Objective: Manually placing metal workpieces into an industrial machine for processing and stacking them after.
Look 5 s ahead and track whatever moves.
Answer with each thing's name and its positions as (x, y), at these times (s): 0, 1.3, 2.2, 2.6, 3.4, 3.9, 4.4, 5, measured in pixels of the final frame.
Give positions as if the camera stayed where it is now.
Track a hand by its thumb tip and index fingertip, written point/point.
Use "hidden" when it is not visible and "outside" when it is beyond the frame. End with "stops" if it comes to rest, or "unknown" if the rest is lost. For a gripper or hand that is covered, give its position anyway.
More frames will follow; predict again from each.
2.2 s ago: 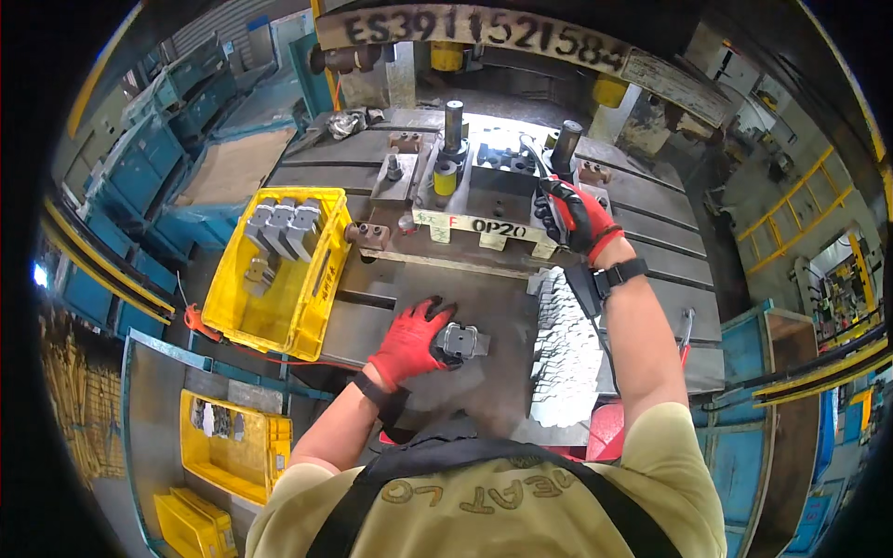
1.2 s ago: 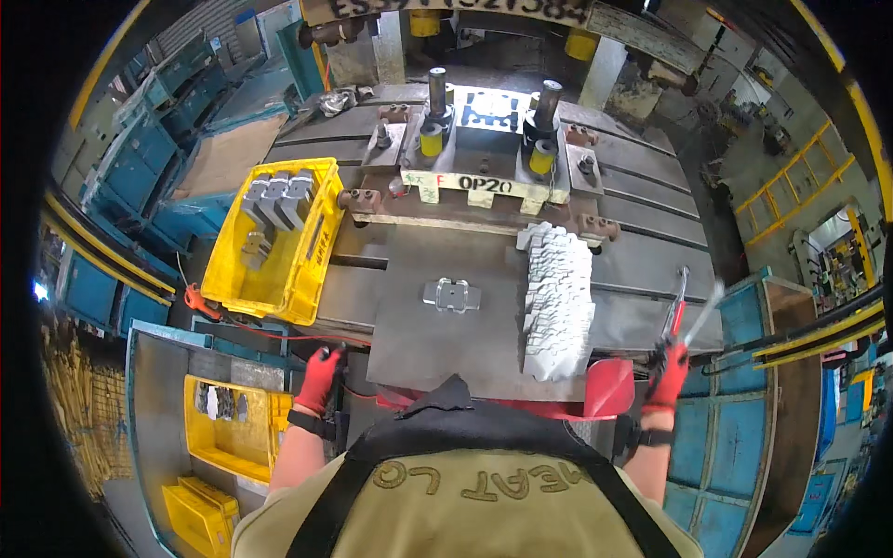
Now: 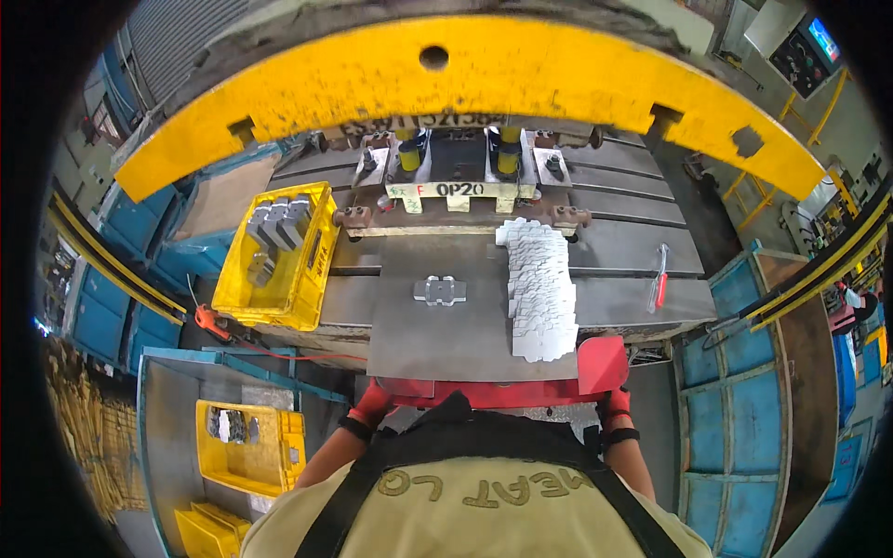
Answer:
red-handled magnetic pickup tool: hidden (578, 354) (572, 341) (572, 339) (557, 268) (499, 152) (503, 150) (676, 337)
notched metal plate: (458, 124) (458, 124) (463, 128) (457, 146) (442, 292) stops
notched metal plate: hidden (544, 293) (540, 279) (541, 276) (505, 212) (462, 134) (460, 124) (458, 122)
left hand: (411, 390)/(403, 369) (405, 200)/(410, 197) (453, 124)/(447, 123) (437, 147)/(440, 149) (434, 302)/(428, 285) (370, 328)/(375, 329) (366, 367)/(369, 368) (403, 407)/(407, 393)
right hand: (617, 380)/(618, 380) (584, 387)/(584, 380) (577, 377)/(581, 366) (578, 373)/(583, 369) (576, 292)/(564, 293) (511, 157)/(500, 164) (519, 156)/(510, 164) (668, 352)/(666, 354)

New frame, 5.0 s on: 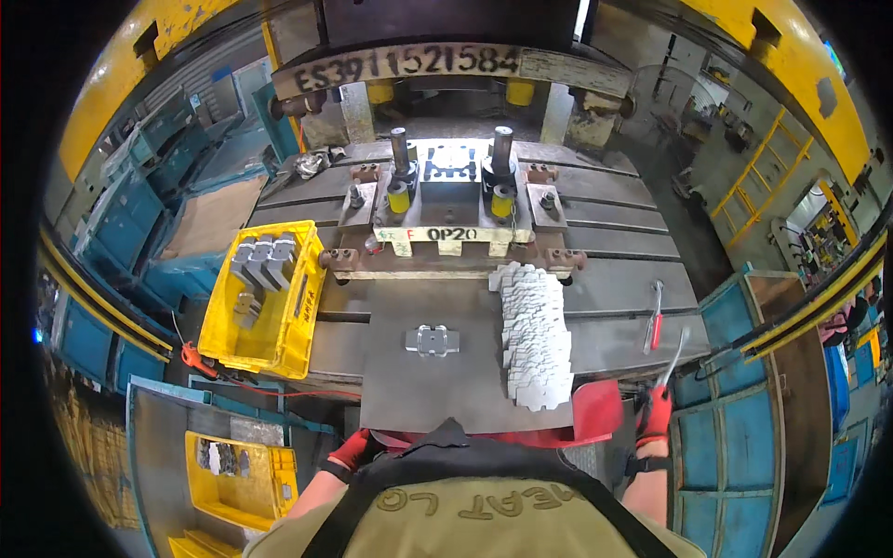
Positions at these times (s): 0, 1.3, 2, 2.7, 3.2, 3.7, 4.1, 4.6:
red-handled magnetic pickup tool: (668, 371) hidden (564, 429) (563, 377) (564, 387) (566, 392) (570, 390) (556, 376)
notched metal plate: (451, 159) (451, 159) (451, 159) (451, 159) (453, 162) (450, 160) (445, 202) (432, 341)
notched metal plate: hidden hidden (528, 380) (532, 325) (536, 335) (539, 341) (541, 336) (513, 329)
left hand: (395, 444)/(398, 430) (393, 422)/(396, 408) (328, 371)/(336, 365) (432, 178)/(419, 169) (442, 154)/(436, 153) (427, 155)/(424, 154) (422, 189)/(427, 187) (419, 341)/(418, 324)
right hand: (660, 386)/(658, 388) (602, 411)/(609, 412) (570, 454)/(577, 448) (571, 408)/(577, 413) (569, 416)/(575, 418) (570, 423)/(574, 422) (572, 420)/(577, 422) (574, 403)/(576, 407)

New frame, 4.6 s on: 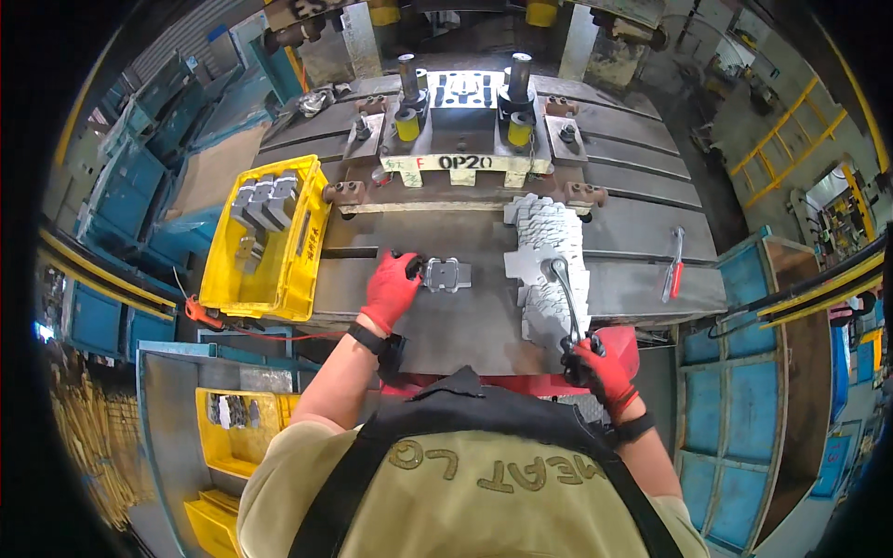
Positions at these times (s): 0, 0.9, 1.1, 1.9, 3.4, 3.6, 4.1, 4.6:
red-handled magnetic pickup tool: (573, 318) (505, 121) (504, 120) (668, 367) (650, 360) (603, 362) (595, 343) (578, 314)
notched metal plate: (532, 265) (463, 90) stops
notched metal plate: hidden hidden hidden hidden hidden hidden (566, 296) (549, 261)
left hand: (432, 276)/(431, 258) (450, 297)/(444, 258) (451, 299)/(443, 259) (391, 365)/(398, 358) (385, 367)/(385, 359) (357, 336)/(361, 338) (389, 234)/(393, 233) (477, 100)/(453, 87)
right hand: (590, 347)/(592, 352) (522, 126)/(509, 132) (515, 134)/(507, 138) (666, 360)/(658, 367) (638, 372)/(654, 372) (603, 385)/(612, 377) (599, 371)/(599, 367) (587, 345)/(591, 348)

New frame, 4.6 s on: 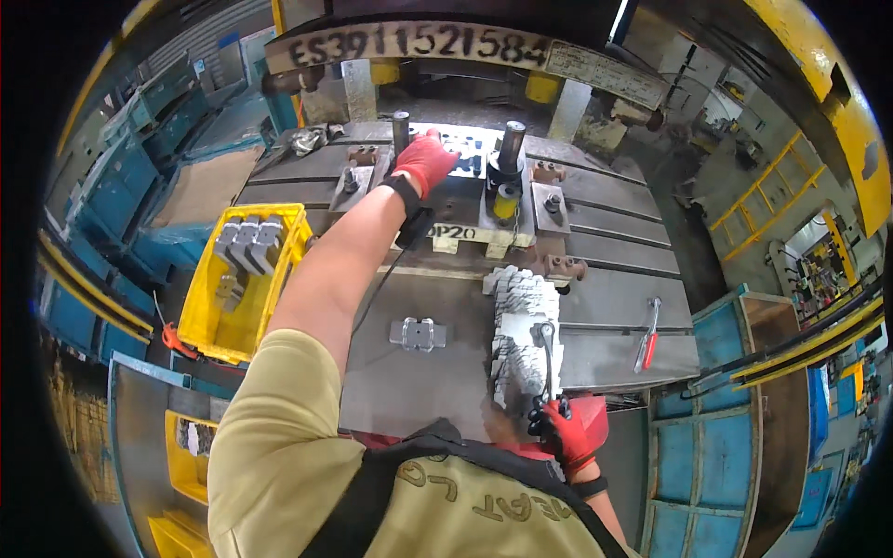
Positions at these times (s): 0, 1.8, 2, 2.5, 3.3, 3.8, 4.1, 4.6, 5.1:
red-handled magnetic pickup tool: (550, 379) (520, 223) (498, 178) (499, 172) hidden hidden hidden (619, 425) (550, 432)
notched metal plate: (523, 331) (466, 178) (455, 150) stops
left hand: (465, 157)/(443, 142) (381, 327)/(380, 315) (350, 348)/(355, 343) (329, 374)/(335, 375) (374, 428)/(380, 413) (371, 416)/(376, 405) (379, 418)/(385, 401) (337, 406)/(332, 388) (330, 320)/(339, 316)
right hand: (557, 409)/(561, 412) (542, 266)/(527, 264) (517, 193)/(502, 195) (527, 198)/(515, 204) (592, 428)/(590, 430) (587, 420)/(602, 427) (591, 417)/(601, 424) (599, 441)/(608, 435) (550, 463)/(552, 454)

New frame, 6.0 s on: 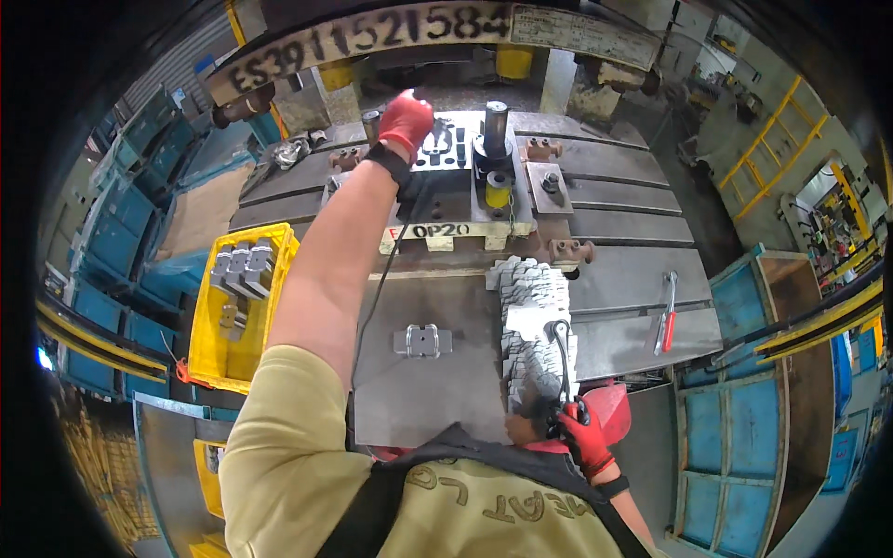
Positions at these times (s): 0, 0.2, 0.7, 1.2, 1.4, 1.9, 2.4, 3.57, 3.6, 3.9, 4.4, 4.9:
red-handled magnetic pickup tool: (567, 379) (567, 380) (559, 370) (515, 226) (485, 169) (489, 165) (665, 399) (649, 403) (649, 403) (645, 405) (569, 425) (568, 367)
notched metal plate: (438, 139) (444, 144) (424, 338) stops
notched metal plate: (533, 322) (533, 323) (514, 323) (444, 179) (431, 147) stops
notched metal plate: hidden hidden hidden hidden hidden hidden hidden hidden hidden hidden (534, 389) (534, 317)
left hand: (438, 109)/(428, 106) (433, 127)/(436, 128) (413, 330)/(407, 313) (414, 330)/(404, 314) (398, 337)/(393, 321) (361, 358)/(362, 347) (390, 431)/(392, 423) (402, 420)/(403, 405) (402, 421)/(403, 406) (365, 417)/(368, 413) (340, 330)/(350, 325) (419, 163)/(406, 156)
right hand: (571, 418)/(577, 405) (571, 417)/(579, 412) (571, 406)/(574, 408) (539, 251)/(532, 260) (510, 185)/(497, 196) (511, 188)/(499, 190) (651, 405)/(653, 406) (617, 393)/(617, 397) (616, 394)/(616, 398) (630, 416)/(637, 414) (577, 452)/(582, 448) (577, 405)/(584, 404)

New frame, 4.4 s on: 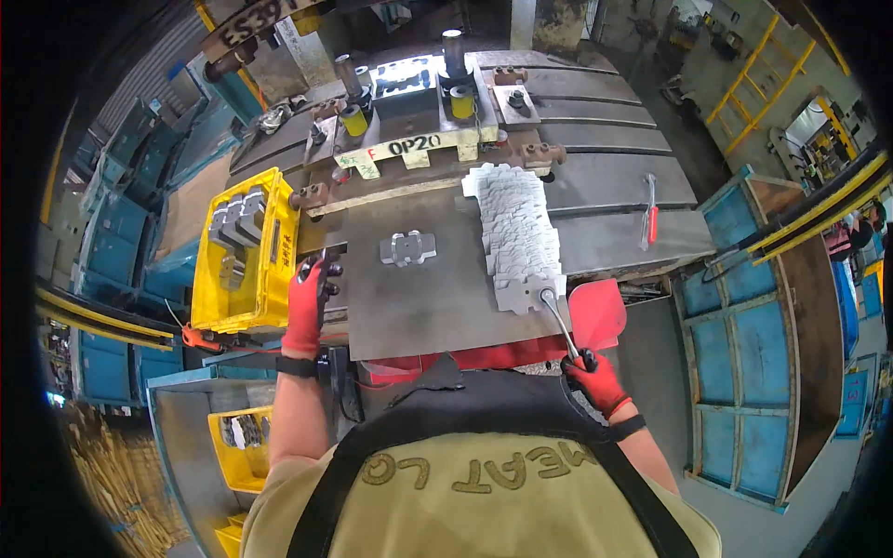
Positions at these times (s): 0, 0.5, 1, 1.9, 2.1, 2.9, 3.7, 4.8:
red-handled magnetic pickup tool: (568, 339) (558, 277) (554, 292) (527, 240) (502, 177) (452, 94) hidden hidden
notched metal plate: (405, 75) (405, 75) (403, 78) (409, 250) stops
notched metal plate: (523, 294) (513, 221) (507, 231) (456, 198) (429, 132) (403, 77) stops
left hand: (332, 266)/(342, 261) (391, 104)/(380, 101) (399, 59)/(396, 61) (406, 259)/(395, 243) (407, 260)/(397, 246) (354, 296)/(355, 288) (413, 372)/(408, 352) (398, 355)/(403, 345)
right hand: (579, 367)/(584, 363) (572, 315)/(579, 314) (568, 322)/(573, 320) (552, 269)/(548, 272) (526, 203)/(516, 209) (473, 115)/(463, 117) (618, 326)/(620, 326) (617, 325)/(619, 332)

